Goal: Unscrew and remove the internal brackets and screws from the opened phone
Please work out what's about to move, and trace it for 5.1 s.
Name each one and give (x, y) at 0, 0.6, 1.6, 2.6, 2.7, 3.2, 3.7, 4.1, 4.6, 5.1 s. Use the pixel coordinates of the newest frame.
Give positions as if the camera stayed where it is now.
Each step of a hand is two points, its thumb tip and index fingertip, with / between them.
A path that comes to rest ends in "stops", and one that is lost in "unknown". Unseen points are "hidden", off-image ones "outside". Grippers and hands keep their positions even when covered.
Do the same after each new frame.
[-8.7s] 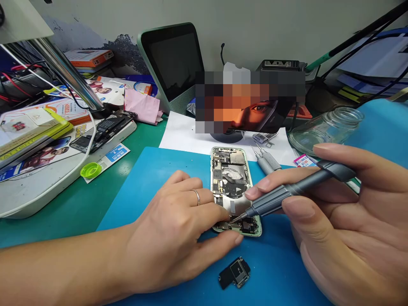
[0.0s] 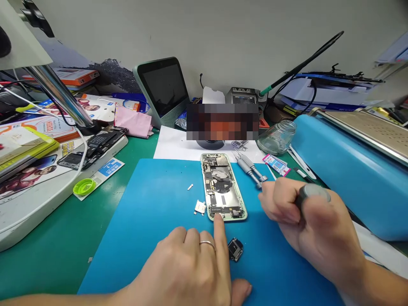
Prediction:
gray precision screwdriver: (306, 197) (294, 247) (296, 241) hidden hidden hidden (281, 232) hidden hidden hidden
small black speaker module: (235, 249) (239, 248) (234, 246) (229, 211) (229, 211) (228, 214) (234, 215) (237, 213) (232, 211) (230, 209)
left hand: (241, 270)/(221, 217) (244, 261)/(224, 260) (229, 247)/(228, 250) (232, 212)/(225, 210) (234, 212)/(225, 210) (232, 216)/(228, 216) (231, 215)/(229, 204) (234, 260)/(254, 253) (232, 240)/(231, 218) (237, 236)/(231, 214)
right hand: (298, 190)/(298, 221) (248, 241)/(290, 253) (314, 242)/(301, 250) (257, 226)/(278, 238) (256, 226)/(276, 239) (255, 226)/(274, 239) (254, 224)/(270, 235) (256, 216)/(248, 219) (259, 225)/(242, 221) (256, 223)/(236, 219)

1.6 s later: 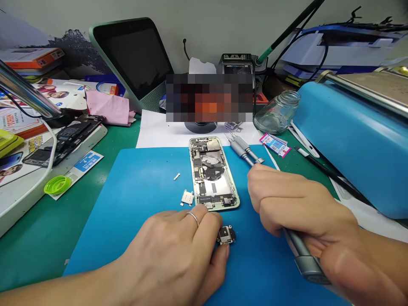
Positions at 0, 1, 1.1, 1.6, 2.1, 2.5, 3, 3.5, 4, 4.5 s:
gray precision screwdriver: (295, 241) hidden hidden hidden (278, 219) hidden hidden hidden (265, 227) (265, 227)
small black speaker module: (225, 235) (220, 198) (220, 198) (220, 201) (225, 203) (228, 200) (223, 199) (220, 197) (226, 198) (226, 199)
left hand: (219, 238)/(218, 240) (224, 199)/(217, 197) (225, 200)/(217, 198) (224, 204)/(219, 204) (222, 203)/(221, 191) (223, 253)/(245, 245) (222, 231)/(222, 206) (226, 227)/(222, 202) (226, 222)/(224, 201) (241, 243)/(239, 196)

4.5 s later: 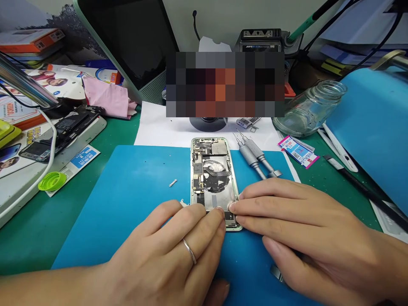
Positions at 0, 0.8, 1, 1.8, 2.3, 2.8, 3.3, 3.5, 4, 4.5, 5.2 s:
left hand: (244, 274)/(246, 216) (231, 258)/(232, 223) (222, 248)/(230, 227) (216, 232)/(229, 223) (228, 264)/(228, 227) (215, 235)/(228, 225) (217, 237)/(229, 226) (223, 257)/(229, 227) (224, 257)/(227, 225) (232, 264)/(229, 225) (235, 267)/(228, 228)
right hand: (263, 230)/(237, 229) (255, 233)/(227, 220) (252, 224)/(226, 214) (252, 223)/(229, 220) (250, 219)/(246, 230) (248, 243)/(229, 227) (247, 230)/(229, 221) (244, 233)/(227, 219) (245, 233)/(227, 219) (248, 228)/(232, 214) (260, 192)/(243, 186)

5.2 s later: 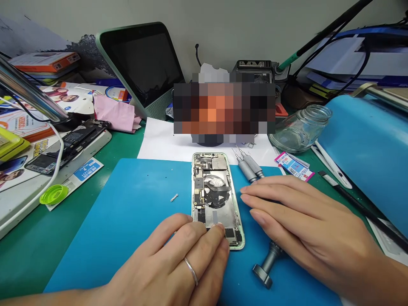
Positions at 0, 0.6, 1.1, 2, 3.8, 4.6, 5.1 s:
gray precision screwdriver: (273, 252) (273, 252) (273, 252) (273, 252) (279, 167) (279, 165) (283, 156)
gray precision screwdriver: (247, 172) (247, 172) (247, 172) (247, 172) (247, 172) (255, 169) (259, 161)
gray precision screwdriver: (255, 167) (255, 167) (255, 167) (255, 167) (255, 167) (266, 166) (268, 157)
left hand: (236, 290)/(228, 246) (236, 288)/(228, 243) (236, 293)/(230, 243) (236, 291)/(229, 248) (238, 305)/(231, 248) outside/(246, 236) (239, 300)/(231, 247)
right hand: (258, 209)/(242, 202) (258, 206)/(244, 204) (248, 262)/(229, 241) (258, 214)/(243, 210) (286, 196)/(256, 180) (268, 191)/(253, 188) (270, 185)/(254, 171)

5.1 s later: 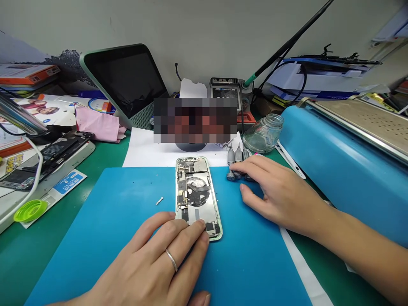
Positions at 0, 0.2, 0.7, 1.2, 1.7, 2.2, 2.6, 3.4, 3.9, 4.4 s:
gray precision screwdriver: (231, 161) (231, 161) (219, 157) stops
gray precision screwdriver: (239, 157) (239, 158) (237, 158) (239, 170) (276, 192) (265, 178) (269, 188) (253, 185) stops
left hand: (214, 277)/(211, 237) (212, 277)/(211, 238) (214, 280)/(211, 239) (215, 279)/(210, 238) (215, 281)/(210, 240) (214, 278)/(214, 236) (213, 277)/(215, 236) (213, 279)/(215, 238) (202, 273)/(216, 229) (204, 272)/(216, 232)
right hand: (242, 180)/(229, 169) (242, 180)/(232, 174) (240, 175)/(232, 171) (244, 180)/(238, 176) (321, 190)/(282, 174) (251, 178)/(248, 151) (247, 181)/(253, 159) (237, 186)/(238, 168) stops

